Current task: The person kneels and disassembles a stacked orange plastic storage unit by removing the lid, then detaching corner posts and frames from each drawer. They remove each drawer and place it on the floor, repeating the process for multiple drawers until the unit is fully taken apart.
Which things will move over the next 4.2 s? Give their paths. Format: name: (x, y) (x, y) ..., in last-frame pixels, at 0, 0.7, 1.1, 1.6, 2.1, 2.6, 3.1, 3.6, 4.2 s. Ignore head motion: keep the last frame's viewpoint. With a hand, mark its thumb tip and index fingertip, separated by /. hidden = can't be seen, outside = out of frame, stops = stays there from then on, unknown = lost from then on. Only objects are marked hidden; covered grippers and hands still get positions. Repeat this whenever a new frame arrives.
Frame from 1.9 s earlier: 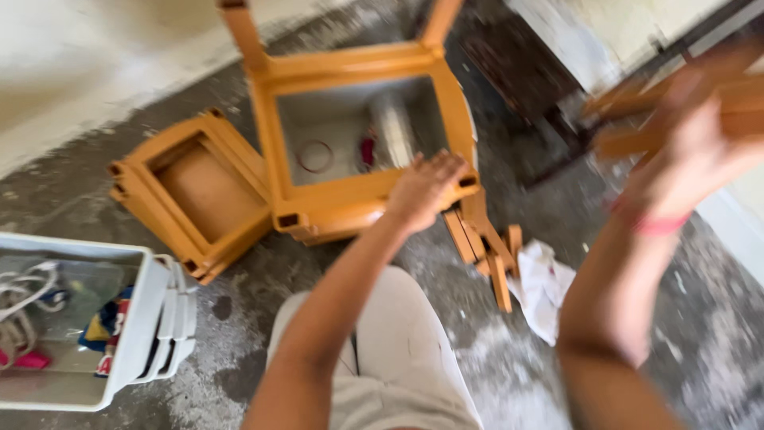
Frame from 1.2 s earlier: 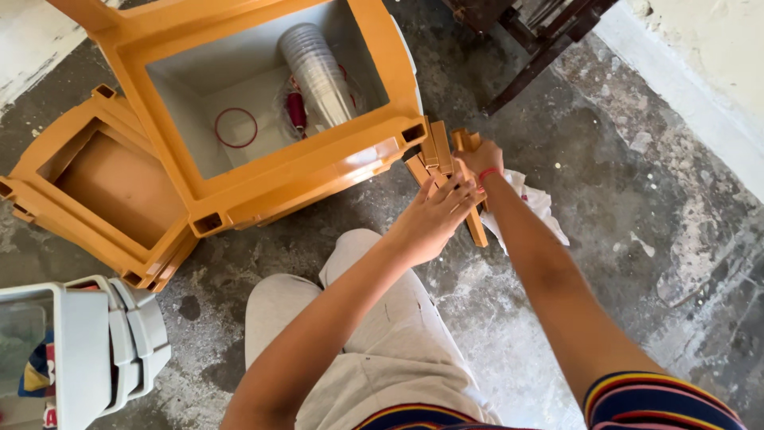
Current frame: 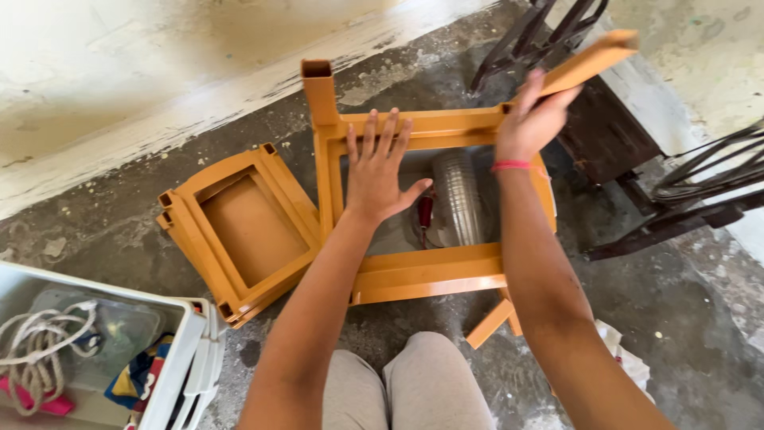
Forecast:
orange plastic corner post: (573, 72) (388, 118) (403, 113) (607, 203) (589, 294) hidden hidden hidden hidden
orange plastic corner post: (321, 96) (329, 91) (340, 69) (579, 193) (572, 294) hidden hidden hidden hidden
orange rectangular plastic frame: (436, 197) (436, 197) (436, 197) (436, 197) (436, 197) (436, 197) (442, 196) (448, 199) (423, 172)
left hand: (430, 180)/(407, 121) (346, 101)/(327, 91) (360, 93)/(343, 78) (550, 255)/(540, 211) (595, 383)/(614, 365) (494, 309)/(509, 246) (384, 309)/(308, 243) (365, 288)/(346, 257) (355, 290)/(346, 263)
right hand: (537, 78)/(554, 76) (380, 139)/(401, 120) (389, 137)/(404, 118) (559, 228)/(562, 210) (567, 299)/(570, 300) (585, 270)/(614, 251) (421, 314)/(406, 254) (430, 300)/(397, 252) (479, 291)/(425, 241)

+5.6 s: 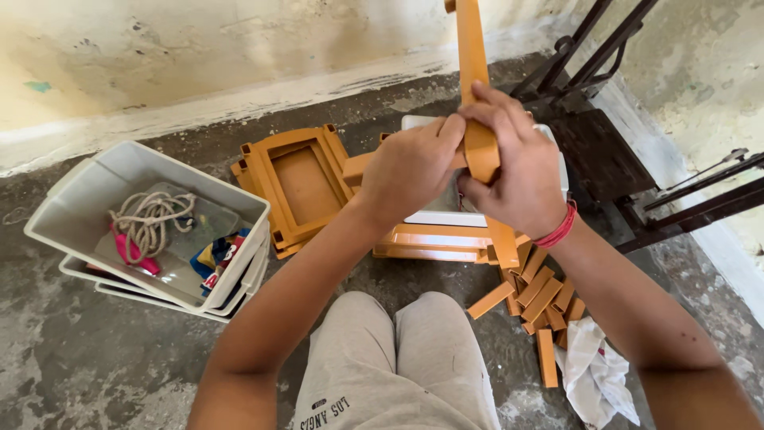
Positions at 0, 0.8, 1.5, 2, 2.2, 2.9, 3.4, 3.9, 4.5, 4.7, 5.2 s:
orange rectangular plastic frame: (483, 125) (475, 76) (323, 131) (311, 155) (304, 157) stops
orange plastic corner post: (400, 165) (233, 197) (236, 236) (283, 225) (331, 216) (548, 277) hidden hidden hidden hidden hidden
grey drawer with plastic cups and bangle: (477, 173) (477, 173) (477, 173) (477, 173) (477, 173) (477, 173) (477, 173) (486, 163) (474, 113) (413, 129) (278, 195)
left hand: (468, 155)/(455, 139) (239, 155)/(230, 157) (233, 214)/(227, 203) (285, 204)/(275, 193) (334, 193)/(326, 184) (498, 252)/(500, 230) (446, 219)/(454, 190) (408, 213)/(401, 187) (352, 166)/(361, 157) (256, 184)/(313, 185) (224, 295)/(242, 284)
right hand: (467, 176)/(469, 112) (591, 25)/(604, 7) (302, 169)/(283, 162) (307, 213)/(296, 194) (353, 202)/(347, 193) (537, 280)/(541, 280) (574, 231)/(595, 224) (476, 216)/(465, 206) (524, 173)/(494, 171) (478, 183)/(452, 180) (379, 179)/(361, 181)

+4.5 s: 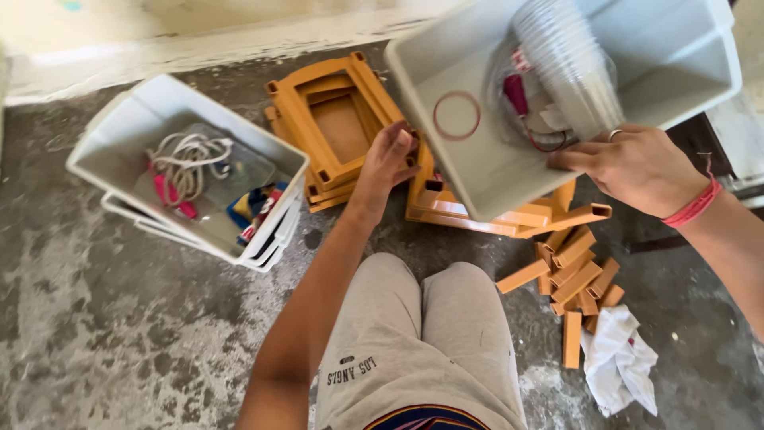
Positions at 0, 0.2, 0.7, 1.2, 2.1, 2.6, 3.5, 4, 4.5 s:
grey drawer with plastic cups and bangle: (549, 90) (479, 105) (320, 164) (117, 214) (142, 314) (159, 326) (176, 311) (186, 304) (186, 304)
orange plastic corner post: (431, 193) (431, 193) (431, 193) (431, 193) (431, 193) (431, 193) (424, 202) (429, 192) (436, 217)
left hand: (399, 139)/(406, 125) (296, 153)/(353, 153) (255, 266)/(271, 251) (151, 378)/(172, 342) (209, 347)/(210, 336) (227, 349)/(209, 346) (422, 226)/(433, 198) (425, 214)/(433, 186) (437, 237)/(441, 211)
right hand: (593, 167)/(557, 160) (541, 175)/(511, 169) (432, 161)/(413, 162) (345, 163)/(322, 116) (436, 174)/(430, 132) (490, 198)/(502, 165) (417, 220)/(416, 204) (403, 199)/(408, 199) (413, 218)/(418, 212)

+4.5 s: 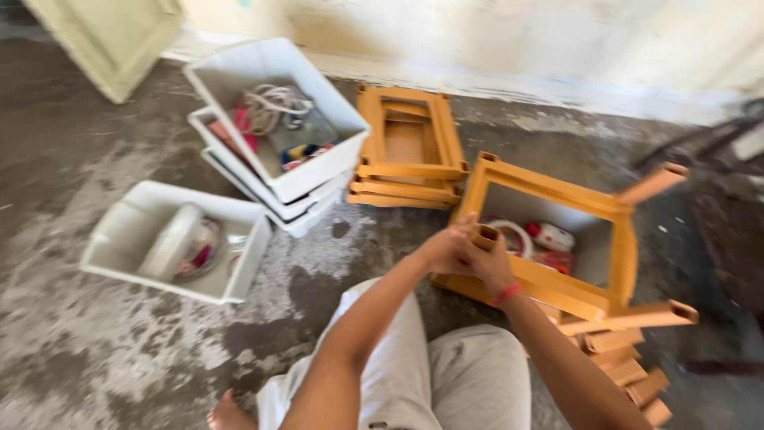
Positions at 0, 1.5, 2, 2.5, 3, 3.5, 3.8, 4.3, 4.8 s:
orange plastic corner post: (482, 240) (680, 358) (690, 351) (713, 383) (672, 406) hidden hidden hidden hidden
orange plastic corner post: (645, 317) (676, 348) (681, 349) (738, 397) (686, 403) hidden hidden hidden hidden
orange plastic corner post: (652, 185) (652, 185) (652, 185) (652, 185) (652, 185) (647, 219) (655, 213) (653, 222) (660, 221)
left hand: (476, 271)/(488, 245) (584, 347)/(601, 317) (588, 348)/(605, 317) (574, 342)/(594, 300) (513, 309)/(501, 267) (522, 245)/(514, 196) (509, 244)/(502, 195) (580, 250)/(578, 199) (603, 277)/(605, 218)
right hand: (457, 236)/(464, 235) (639, 338)/(657, 340) (653, 338)/(662, 339) (705, 359)/(707, 361) (654, 367)/(711, 387) (608, 226)/(641, 231) (618, 221)/(654, 219) (615, 232)/(641, 234) (622, 225)/(636, 227)

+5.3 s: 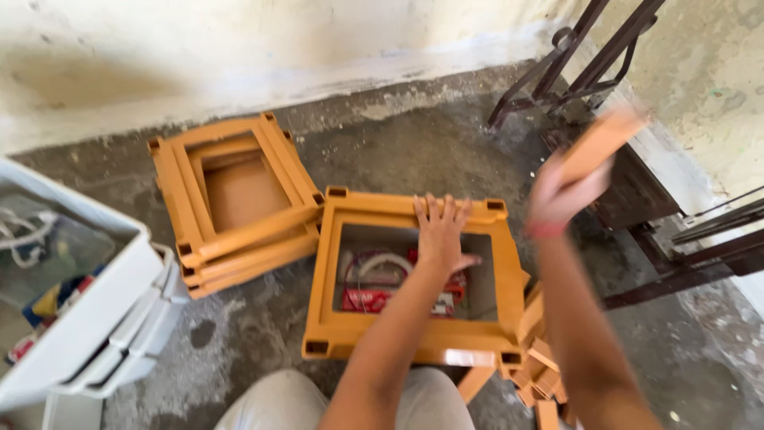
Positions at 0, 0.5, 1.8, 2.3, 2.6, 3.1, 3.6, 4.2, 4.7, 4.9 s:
orange plastic corner post: (594, 148) (618, 319) hidden hidden hidden hidden hidden hidden hidden hidden
orange rectangular plastic frame: (414, 277) (414, 277) (447, 301) (450, 296) (451, 293) (441, 277) (457, 226) (342, 190) (433, 258) (437, 293)
orange plastic corner post: hidden hidden hidden hidden hidden hidden hidden (250, 122) (258, 215) (269, 233)
left hand: (480, 257)/(467, 192) (436, 254)/(429, 199) (368, 381)/(334, 325) (365, 380)/(340, 329) (331, 374)/(301, 335) (475, 410)/(487, 372) (475, 396)/(467, 339) (369, 355)/(361, 310) (273, 257)/(142, 173) (296, 260)/(298, 212)
right hand: (566, 143)/(605, 122) (570, 286)/(585, 292) (418, 396)/(389, 346) (420, 395)/(390, 338) (469, 406)/(459, 338) (520, 379)/(518, 322) (565, 343)/(557, 284) (391, 386)/(415, 322) outside/(556, 373) outside/(569, 381)

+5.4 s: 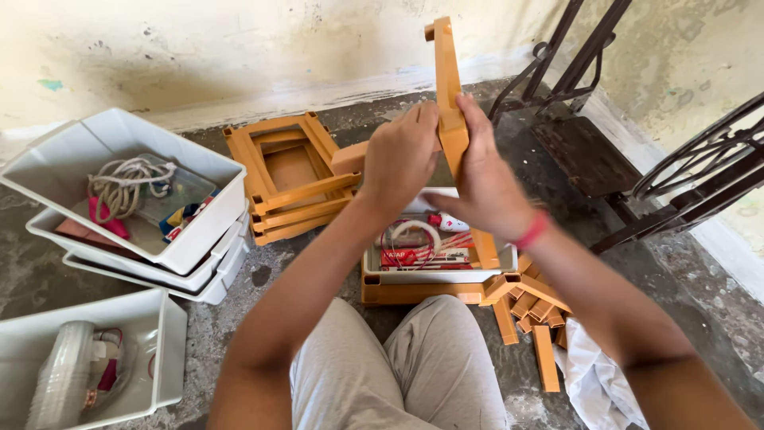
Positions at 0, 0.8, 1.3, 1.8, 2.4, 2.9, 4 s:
orange rectangular plastic frame: (460, 137) (413, 90) (303, 135) (303, 150) stops
orange plastic corner post: (382, 153) (318, 205) (291, 221) (327, 203) (565, 269) hidden hidden
left hand: (432, 135)/(430, 117) (336, 194)/(324, 197) (306, 206)/(304, 214) (333, 190)/(334, 192) (457, 243)/(452, 229) (460, 259)/(459, 239) (367, 211)/(364, 191)
right hand: (440, 185)/(461, 100) (410, 155)/(384, 128) (292, 180)/(261, 166) (352, 202)/(344, 189) (558, 273)/(574, 266) (474, 268)/(481, 238) (469, 269)/(465, 245)

